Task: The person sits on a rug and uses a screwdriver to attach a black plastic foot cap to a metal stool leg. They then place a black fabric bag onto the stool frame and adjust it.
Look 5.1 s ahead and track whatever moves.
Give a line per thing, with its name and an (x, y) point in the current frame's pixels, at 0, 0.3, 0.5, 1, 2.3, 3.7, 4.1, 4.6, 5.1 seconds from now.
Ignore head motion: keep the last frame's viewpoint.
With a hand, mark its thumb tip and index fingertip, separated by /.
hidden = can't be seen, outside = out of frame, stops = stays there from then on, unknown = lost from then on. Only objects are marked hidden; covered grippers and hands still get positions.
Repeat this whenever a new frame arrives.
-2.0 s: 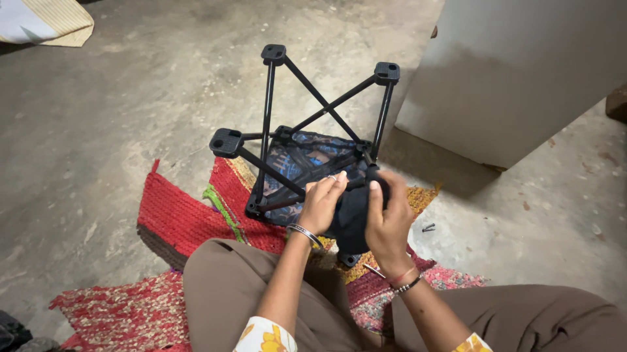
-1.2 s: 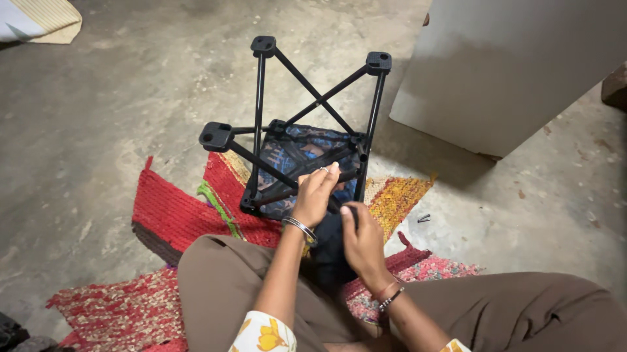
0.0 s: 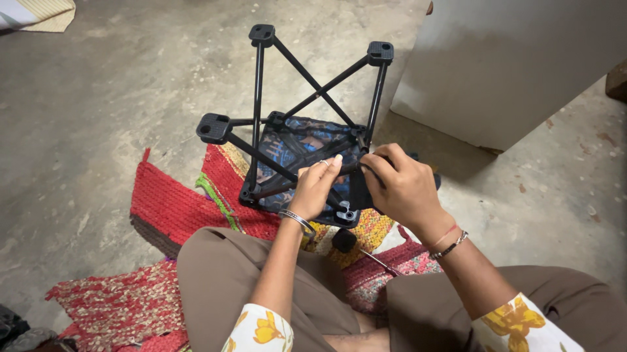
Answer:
black fabric bag: (370, 190) (377, 199) (380, 196) (381, 206) (359, 196) (461, 222) (450, 230) (430, 239) (426, 240)
black plastic foot cap: (344, 241) (344, 241) (344, 241) (344, 241) (344, 241) (353, 240) (379, 233) (402, 222) (394, 217)
left hand: (338, 159)/(340, 171) (339, 159)/(340, 169) (338, 158)/(341, 169) (340, 160)/(338, 169) (338, 157)/(339, 175) (358, 253)/(341, 221) (383, 248)/(369, 220) (403, 240)/(392, 199) (373, 219)/(391, 198)
right hand: (365, 170)/(364, 161) (366, 173)/(362, 163) (367, 176)/(363, 157) (364, 168)/(366, 156) (369, 163)/(365, 154) (497, 216)/(497, 194) (479, 222)/(488, 199) (444, 219)/(448, 208) (442, 228)/(446, 217)

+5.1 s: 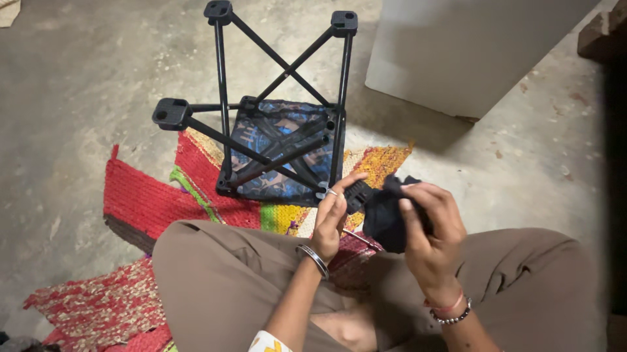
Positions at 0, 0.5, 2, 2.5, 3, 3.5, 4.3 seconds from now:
black fabric bag: (390, 215) (372, 209) (358, 220) (374, 214) (367, 213) (358, 228) (344, 223)
black plastic foot cap: (358, 196) (349, 191) (330, 192) (345, 197) (338, 191) (333, 197) (327, 194)
left hand: (339, 199)/(358, 177) (349, 203)/(353, 176) (342, 196)/(332, 176) (356, 205)/(347, 179) (332, 196)/(340, 172) (332, 194)/(336, 180) (325, 194)/(331, 181)
right hand: (405, 202)/(407, 191) (368, 206)/(365, 196) (349, 186)/(345, 174) (358, 174)/(357, 167) (364, 184)/(363, 172) (349, 196)/(349, 186) (337, 194)/(344, 184)

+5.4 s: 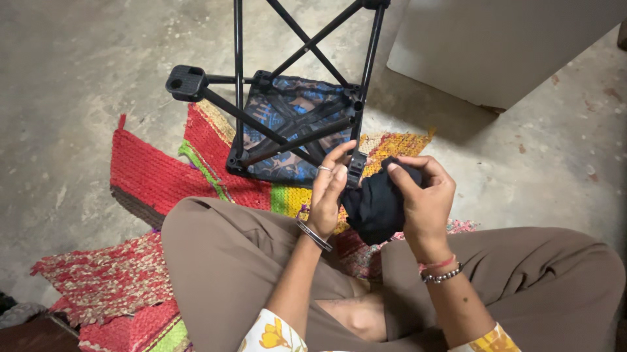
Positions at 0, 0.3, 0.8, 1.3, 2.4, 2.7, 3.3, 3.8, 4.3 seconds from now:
black fabric bag: (378, 202) (371, 207) (356, 204) (352, 202) (348, 206) (355, 212) (359, 208) (350, 206) (360, 220)
black plastic foot cap: (356, 168) (347, 181) (337, 185) (335, 183) (331, 178) (335, 180) (338, 173) (332, 174) (335, 182)
left hand: (342, 170)/(353, 143) (333, 169)/(361, 153) (316, 159)/(351, 173) (314, 160)/(342, 173) (300, 155)/(338, 167) (308, 156)/(347, 173) (314, 156)/(345, 171) (305, 154)/(342, 167) (313, 166)/(345, 175)
right hand: (392, 167)/(397, 160) (374, 178)/(380, 171) (345, 199)/(348, 188) (349, 175)/(350, 167) (341, 186)/(353, 172) (343, 186)/(356, 175) (353, 163)/(364, 167) (342, 189)/(344, 177) (342, 189)/(356, 176)

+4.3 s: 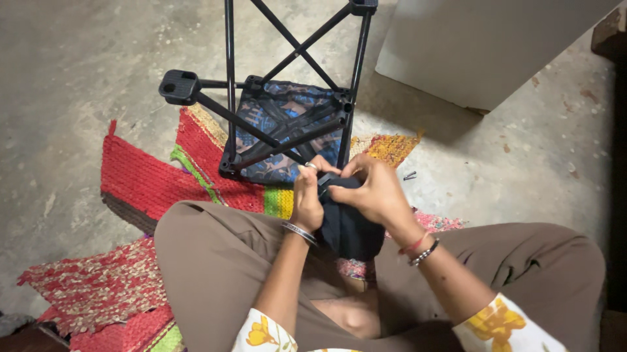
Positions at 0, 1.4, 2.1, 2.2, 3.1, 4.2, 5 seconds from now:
black fabric bag: (351, 220) (362, 190) (337, 193) (340, 196) (367, 196) (350, 212) (351, 206)
black plastic foot cap: (325, 183) (318, 166) (326, 169) (328, 171) (327, 165) (327, 168) (339, 166)
left hand: (302, 168)/(335, 176) (287, 152)/(319, 143) (309, 156)/(336, 153) (312, 159)/(339, 153) (314, 157)/(322, 144) (329, 165)/(339, 149) (324, 156)/(350, 155)
right hand: (333, 190)/(346, 177) (374, 158)/(382, 156) (334, 170)/(337, 159) (339, 163)/(342, 157) (373, 165)/(373, 154) (346, 171)/(355, 181) (354, 173)/(362, 163)

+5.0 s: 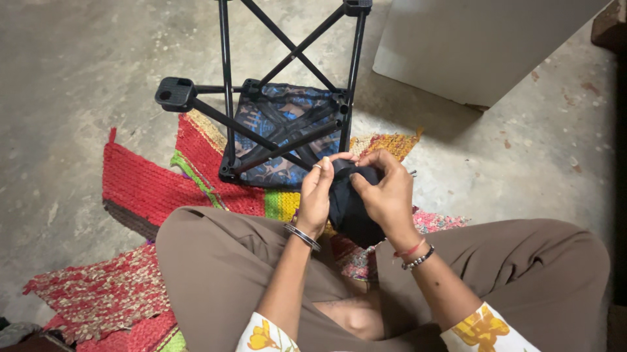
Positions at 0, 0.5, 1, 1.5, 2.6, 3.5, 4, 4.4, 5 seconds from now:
black fabric bag: (353, 207) (352, 204) (348, 198) (381, 182) (368, 198) (360, 204) (372, 205) (357, 197) (349, 194)
left hand: (324, 159)/(351, 157) (332, 162)/(349, 157) (329, 161)/(342, 154) (302, 158)/(325, 143) (318, 164)/(342, 150) (324, 163)/(339, 158) (323, 162)/(337, 143) (336, 165)/(340, 144) (327, 163)/(329, 147)
right hand: (355, 174)/(362, 164) (357, 175)/(355, 160) (357, 164)/(360, 157) (399, 149)/(401, 140) (369, 167)/(371, 157) (360, 176)/(361, 167) (374, 173)/(377, 165) (353, 185)/(356, 174) (349, 194)/(348, 165)

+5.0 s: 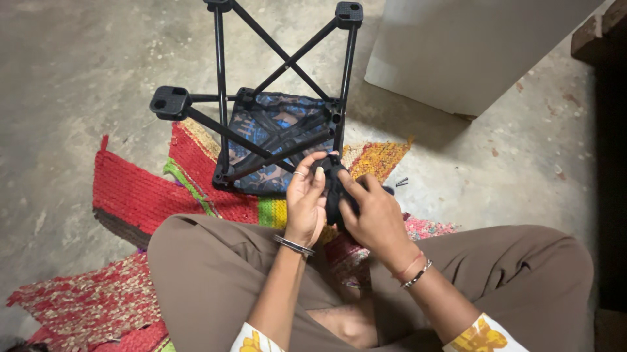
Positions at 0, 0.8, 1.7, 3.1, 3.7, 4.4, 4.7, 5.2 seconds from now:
black fabric bag: (342, 200) (349, 216) (357, 199) (371, 195) (355, 219) (360, 224) (365, 199) (354, 210)
black plastic foot cap: (326, 171) (334, 174) (330, 172) (329, 176) (339, 178) stops
left hand: (320, 170)/(323, 155) (330, 174)/(331, 158) (321, 171)/(319, 157) (331, 183)/(323, 165) (327, 178)/(333, 162) (337, 193)/(332, 171) (333, 174)/(343, 160) (332, 183)/(337, 164)
right hand: (343, 201)/(342, 172) (356, 207)/(344, 181) (364, 197)/(368, 165) (363, 214)/(342, 180) (351, 203)/(349, 189) (353, 186)/(351, 188) (357, 192)/(360, 175) (353, 194)/(357, 181)

